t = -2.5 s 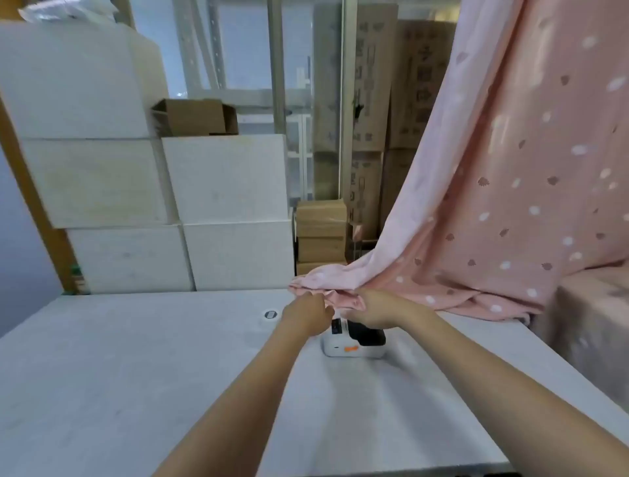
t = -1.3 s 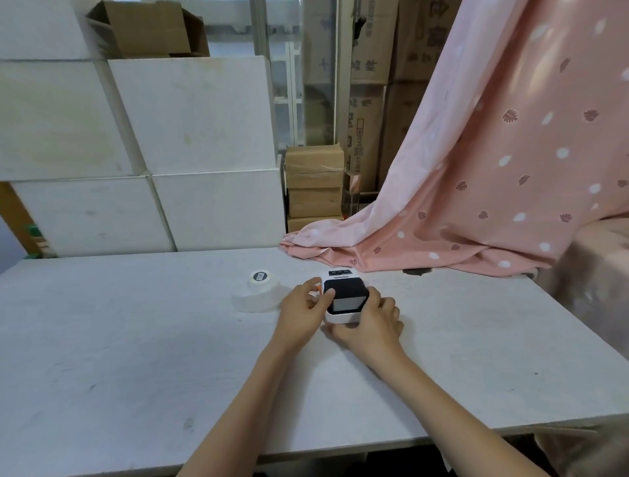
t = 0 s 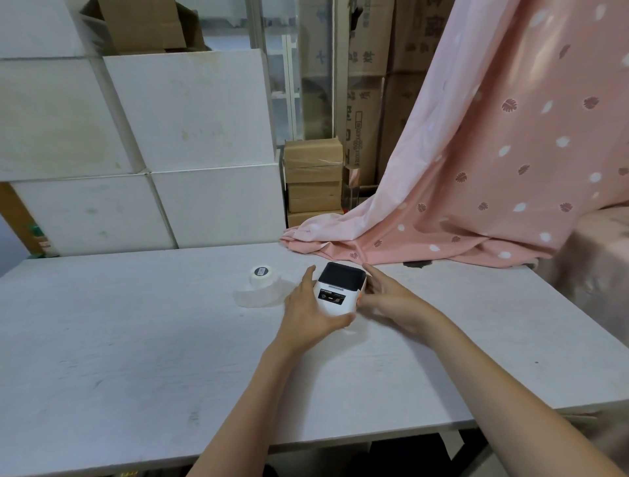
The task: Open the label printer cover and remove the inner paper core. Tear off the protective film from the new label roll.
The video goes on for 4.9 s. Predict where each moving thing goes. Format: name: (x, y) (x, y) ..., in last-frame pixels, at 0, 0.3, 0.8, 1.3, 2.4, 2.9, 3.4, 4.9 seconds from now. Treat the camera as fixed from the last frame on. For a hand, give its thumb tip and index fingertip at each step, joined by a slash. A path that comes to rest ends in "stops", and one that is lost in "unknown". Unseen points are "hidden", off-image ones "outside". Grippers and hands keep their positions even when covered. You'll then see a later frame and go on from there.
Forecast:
white label printer with black cover: (339, 289) (335, 288) (338, 295) (336, 307) (349, 311) (348, 313) (344, 307) (341, 308)
left hand: (353, 314)/(313, 264) (347, 312)/(309, 267) (338, 322)/(321, 285) (346, 335)/(331, 295) (347, 348)/(341, 299) (349, 346)/(335, 303) (346, 344)/(329, 302) (270, 286)/(260, 278)
right hand: (356, 310)/(356, 261) (350, 312)/(352, 260) (348, 320)/(367, 259) (354, 325)/(344, 280) (351, 290)/(344, 291) (344, 296)/(339, 302) (382, 282)/(381, 279) (334, 262)/(327, 247)

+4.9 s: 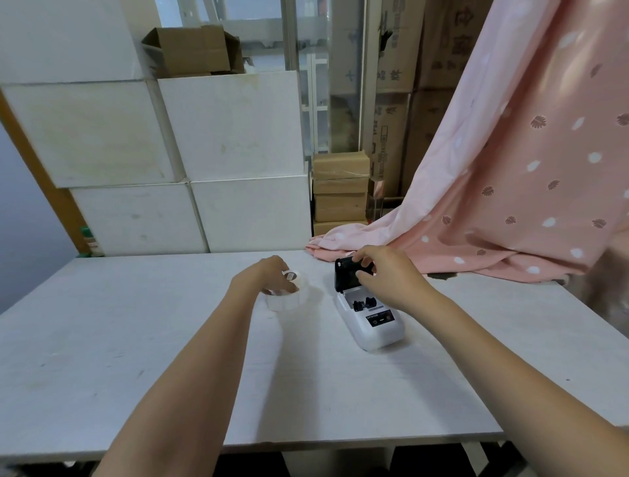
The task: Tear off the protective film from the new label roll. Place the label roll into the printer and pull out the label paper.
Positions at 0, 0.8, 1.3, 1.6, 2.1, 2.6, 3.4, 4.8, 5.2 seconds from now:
white label roll: (289, 282) (308, 249) (330, 247) (334, 236) (346, 248) (359, 255) (357, 260) (354, 263) (373, 281)
left hand: (297, 291)/(287, 283) (320, 263)/(315, 240) (322, 247)/(326, 246) (335, 240)/(331, 233) (353, 264)/(345, 232) (363, 275)/(362, 245) (368, 278)/(363, 260) (348, 252)/(361, 258) (349, 323)/(355, 292)
right hand: (361, 270)/(354, 256) (304, 248)/(307, 235) (328, 250)/(324, 229) (345, 242)/(340, 231) (346, 241)/(340, 259) (342, 265)/(348, 270) (350, 272)/(352, 274) (357, 267)/(355, 246) (377, 280)/(374, 263)

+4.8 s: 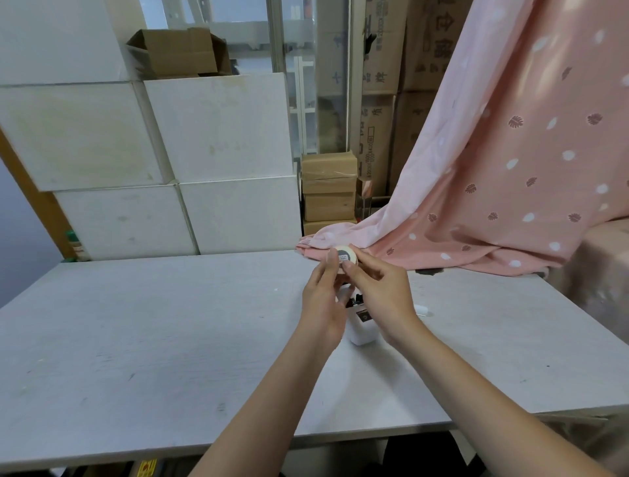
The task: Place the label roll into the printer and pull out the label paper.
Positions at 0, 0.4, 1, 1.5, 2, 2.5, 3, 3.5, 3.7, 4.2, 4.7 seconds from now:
white label roll: (343, 259) (362, 277) (358, 291) (355, 300) (354, 302) (354, 303) (356, 302) (359, 298) stops
left hand: (337, 249)/(350, 255) (339, 319)/(346, 289) (353, 326)/(353, 302) (350, 325)/(350, 310) (347, 321)/(346, 307) (349, 322)/(340, 307) (351, 323)/(340, 302) (352, 322)/(350, 284) (353, 321)/(351, 285) (351, 320)/(351, 286) (349, 323)/(358, 292)
right hand: (346, 263)/(343, 243) (366, 276)/(363, 260) (363, 290)/(357, 273) (355, 300)/(349, 285) (352, 303)/(348, 293) (360, 293)/(360, 307) (361, 302)/(352, 291) (366, 295)/(355, 288) (373, 282)/(359, 282) (374, 288)/(382, 277) (398, 300)/(399, 295)

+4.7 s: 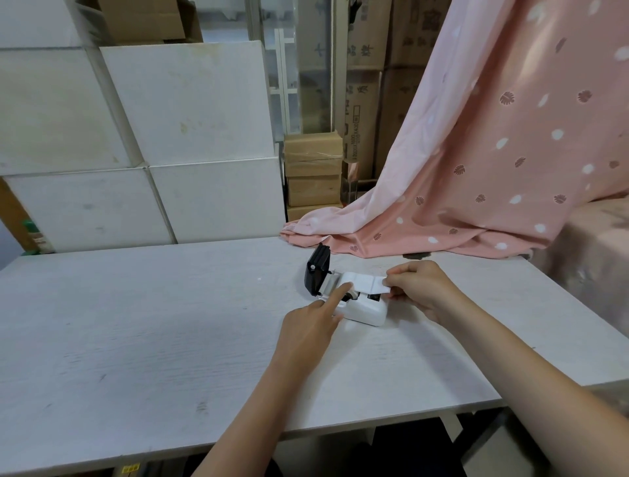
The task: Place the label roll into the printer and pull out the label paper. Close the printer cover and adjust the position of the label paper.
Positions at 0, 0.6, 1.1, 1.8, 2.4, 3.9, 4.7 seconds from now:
white label printer with black cover: (356, 304) (357, 304) (355, 303) (362, 302) (363, 300) (341, 299) (341, 299)
left hand: (337, 311)/(345, 279) (336, 313)/(350, 283) (309, 282)/(300, 262) (356, 317)/(353, 279) (355, 315)/(355, 285) (323, 293)/(331, 269) (324, 292)/(330, 267)
right hand: (386, 286)/(387, 281) (403, 294)/(403, 290) (408, 299)/(405, 295) (405, 299)/(403, 296) (398, 279)/(398, 276) (354, 299)/(338, 274) (354, 300)/(342, 269)

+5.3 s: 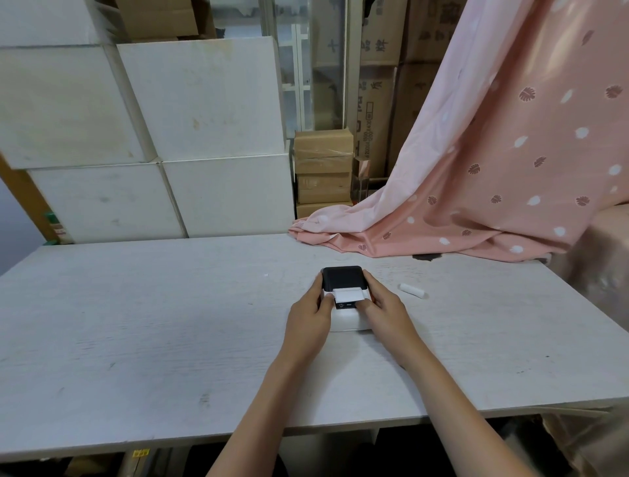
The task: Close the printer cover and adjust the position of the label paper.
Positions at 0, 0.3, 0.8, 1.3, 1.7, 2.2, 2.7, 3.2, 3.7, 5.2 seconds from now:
left hand: (327, 292)/(338, 266) (328, 292)/(337, 266) (327, 291)/(338, 267) (327, 291)/(338, 266) (326, 291)/(337, 267) (326, 292)/(336, 266) (326, 292)/(338, 268) (343, 294)/(342, 269) (344, 296)/(342, 268) (332, 295)/(336, 267)

